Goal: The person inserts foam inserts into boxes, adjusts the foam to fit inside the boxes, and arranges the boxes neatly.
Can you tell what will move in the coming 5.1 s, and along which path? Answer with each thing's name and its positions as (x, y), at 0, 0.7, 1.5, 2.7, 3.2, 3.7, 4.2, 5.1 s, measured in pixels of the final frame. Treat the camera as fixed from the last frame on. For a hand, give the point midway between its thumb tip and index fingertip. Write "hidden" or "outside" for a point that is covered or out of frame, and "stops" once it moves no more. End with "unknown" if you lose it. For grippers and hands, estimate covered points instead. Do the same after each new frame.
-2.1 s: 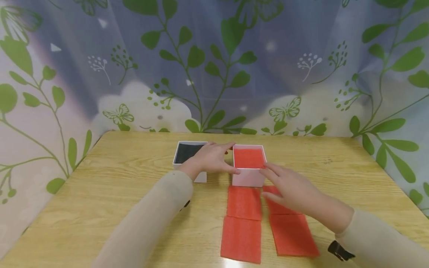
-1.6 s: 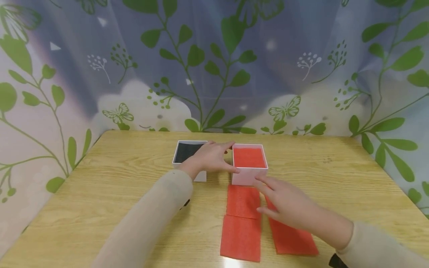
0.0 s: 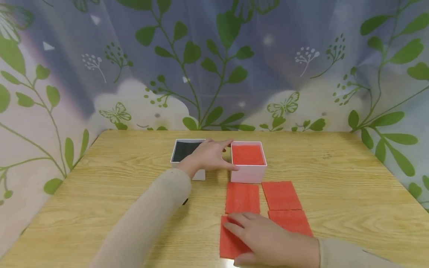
red foam square: (240, 237) (241, 242) (253, 220) (256, 195) (258, 181) (255, 175) (252, 168) (249, 162)
right hand: (226, 236) (227, 239) (240, 218) (246, 194) (248, 181) (246, 175) (243, 169) (239, 162)

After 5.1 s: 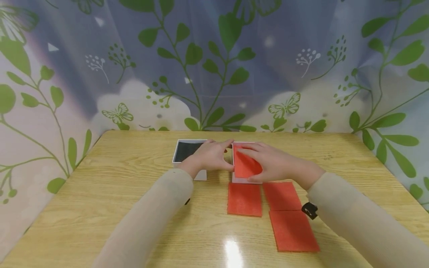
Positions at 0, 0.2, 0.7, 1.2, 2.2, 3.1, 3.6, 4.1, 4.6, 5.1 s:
red foam square: (250, 162) (250, 162) (248, 158) (248, 156) stops
right hand: (241, 162) (241, 162) (239, 159) (239, 155) (240, 154) (251, 148) (258, 150) (257, 150) (256, 151) (253, 159)

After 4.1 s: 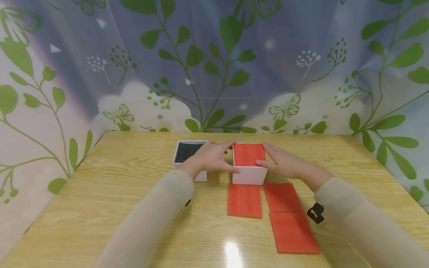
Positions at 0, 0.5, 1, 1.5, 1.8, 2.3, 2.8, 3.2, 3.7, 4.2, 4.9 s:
right hand: (257, 151) (256, 152) (254, 160) (237, 172) (237, 169) (235, 164) (237, 163) (254, 160) (255, 163) (257, 164) (258, 170)

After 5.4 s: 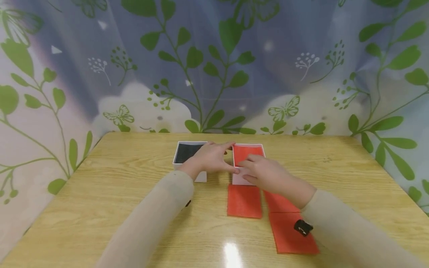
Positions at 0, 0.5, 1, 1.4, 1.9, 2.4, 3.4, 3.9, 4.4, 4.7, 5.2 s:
right hand: (241, 171) (237, 171) (235, 169) (233, 166) (236, 150) (237, 152) (243, 166) (248, 153) (252, 151) (256, 151) (262, 159)

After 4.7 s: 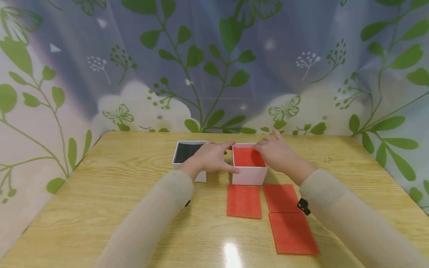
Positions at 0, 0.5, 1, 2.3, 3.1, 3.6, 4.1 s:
right hand: (256, 151) (262, 159) (263, 165) (257, 156) (240, 152) (238, 153) (246, 161)

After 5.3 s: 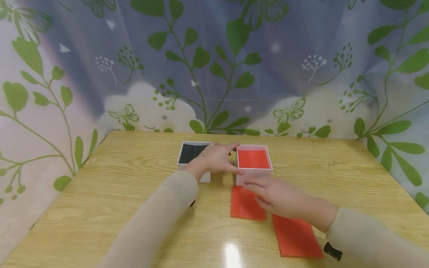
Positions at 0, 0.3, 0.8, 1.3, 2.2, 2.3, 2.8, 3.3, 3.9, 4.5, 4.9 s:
red foam square: (247, 203) (247, 203) (247, 204) (249, 206) (253, 208) (253, 208) (257, 204) (259, 203) (261, 200) (262, 191) (260, 184)
right hand: (247, 191) (245, 200) (239, 205) (240, 206) (243, 205) (244, 204) (247, 202) (249, 200) (250, 197) (251, 187) (251, 183)

